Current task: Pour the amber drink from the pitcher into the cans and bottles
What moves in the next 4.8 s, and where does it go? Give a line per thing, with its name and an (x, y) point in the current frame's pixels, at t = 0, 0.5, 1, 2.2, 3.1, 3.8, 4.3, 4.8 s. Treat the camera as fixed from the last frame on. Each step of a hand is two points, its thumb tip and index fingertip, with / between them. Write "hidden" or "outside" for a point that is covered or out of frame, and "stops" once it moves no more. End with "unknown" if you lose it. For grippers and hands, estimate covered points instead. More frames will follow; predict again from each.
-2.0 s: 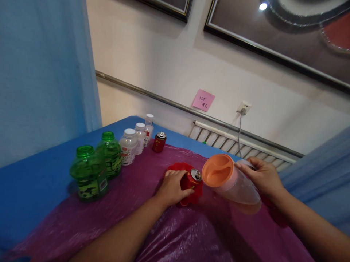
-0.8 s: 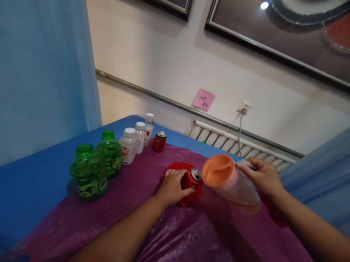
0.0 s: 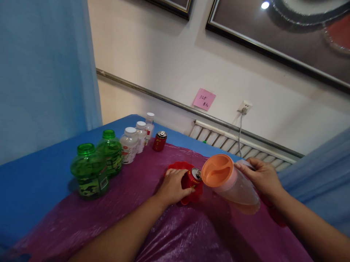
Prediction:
clear pitcher with orange lid: (231, 183) (227, 181) (232, 176) (236, 175) stops
red can with silver top: (191, 183) (191, 181) (190, 174) (198, 176) (298, 223) (300, 228) (311, 228) (311, 228)
left hand: (193, 192)/(190, 174) (193, 190)/(190, 174) (190, 181)/(186, 166) (195, 185)/(191, 168) (192, 177)/(192, 166) (189, 174)/(188, 167) (186, 179)/(190, 174) (181, 179)/(184, 175)
right hand: (235, 164)/(245, 173) (240, 163)/(249, 174) (257, 171)/(255, 183) (205, 196)/(212, 178) (293, 216)/(306, 219) (300, 220)/(313, 226) (242, 228)/(249, 217) (157, 141)/(165, 133)

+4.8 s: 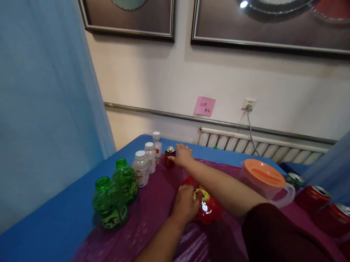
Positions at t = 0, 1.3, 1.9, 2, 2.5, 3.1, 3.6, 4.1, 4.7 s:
clear pitcher with orange lid: (260, 185) (260, 185) (260, 185) (260, 185) (262, 185) (260, 194) (256, 193) (256, 192) (258, 191)
red can with black rim: (170, 157) (215, 196) (202, 185) (202, 185) (202, 185) (208, 190) (209, 192) stops
left hand: (200, 193)/(202, 188) (220, 207)/(214, 180) (209, 192)/(203, 176) (209, 192)/(202, 177) (207, 194)/(201, 176) (210, 202)/(204, 181) (211, 205)/(206, 184) (212, 206)/(206, 184) (213, 208)/(205, 185)
right hand: (169, 158)/(175, 147) (223, 204)/(220, 177) (291, 192)/(291, 186) (289, 187)/(283, 188) (290, 175)/(293, 188) (270, 174)/(284, 186) (261, 172)/(278, 184) stops

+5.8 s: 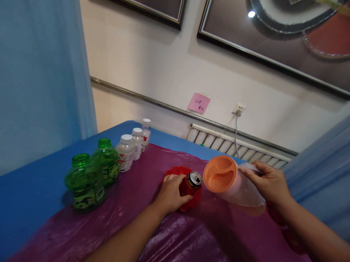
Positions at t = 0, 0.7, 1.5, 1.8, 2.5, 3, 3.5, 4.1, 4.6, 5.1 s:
clear pitcher with orange lid: (234, 184) (234, 185) (234, 185) (234, 185) (235, 185) (235, 186) (235, 186) (235, 187) (233, 188) (229, 176)
right hand: (240, 168)/(250, 178) (239, 169)/(251, 179) (240, 169)/(251, 178) (240, 169)/(252, 179) (241, 169)/(253, 179) (240, 169)/(252, 179) (241, 170)/(253, 180) (240, 170)/(252, 180) (239, 172)/(248, 180) (251, 163)/(253, 175)

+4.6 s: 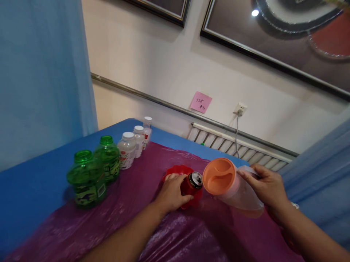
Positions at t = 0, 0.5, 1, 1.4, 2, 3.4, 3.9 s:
clear pitcher with orange lid: (233, 187) (229, 175) (229, 174) (237, 174) stops
red can with black rim: (191, 186) (192, 181) (195, 175) (208, 176) (229, 195) outside outside
left hand: (192, 199)/(189, 178) (190, 194)/(187, 174) (189, 185)/(185, 169) (194, 185)/(187, 168) (198, 205)/(203, 183) (197, 189)/(201, 185) (190, 182)/(194, 177)
right hand: (239, 172)/(248, 180) (251, 163)/(252, 175) (254, 172)/(250, 183) (239, 190)/(246, 180) (204, 205)/(214, 186) outside/(306, 249) outside

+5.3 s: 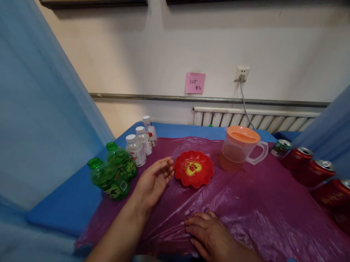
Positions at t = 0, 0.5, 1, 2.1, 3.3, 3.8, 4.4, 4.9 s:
clear pitcher with orange lid: (237, 148) (237, 148) (237, 148) (234, 146) (217, 138) stops
green plastic bottle: (108, 180) (114, 177) (119, 175) (188, 155) (188, 161) stops
right hand: (192, 242)/(183, 235) (197, 253)/(190, 251) (213, 242)/(206, 237) (257, 140)/(257, 151) (223, 108)/(245, 115) (218, 111)/(239, 115) (219, 108)/(242, 113) (218, 107)/(243, 112)

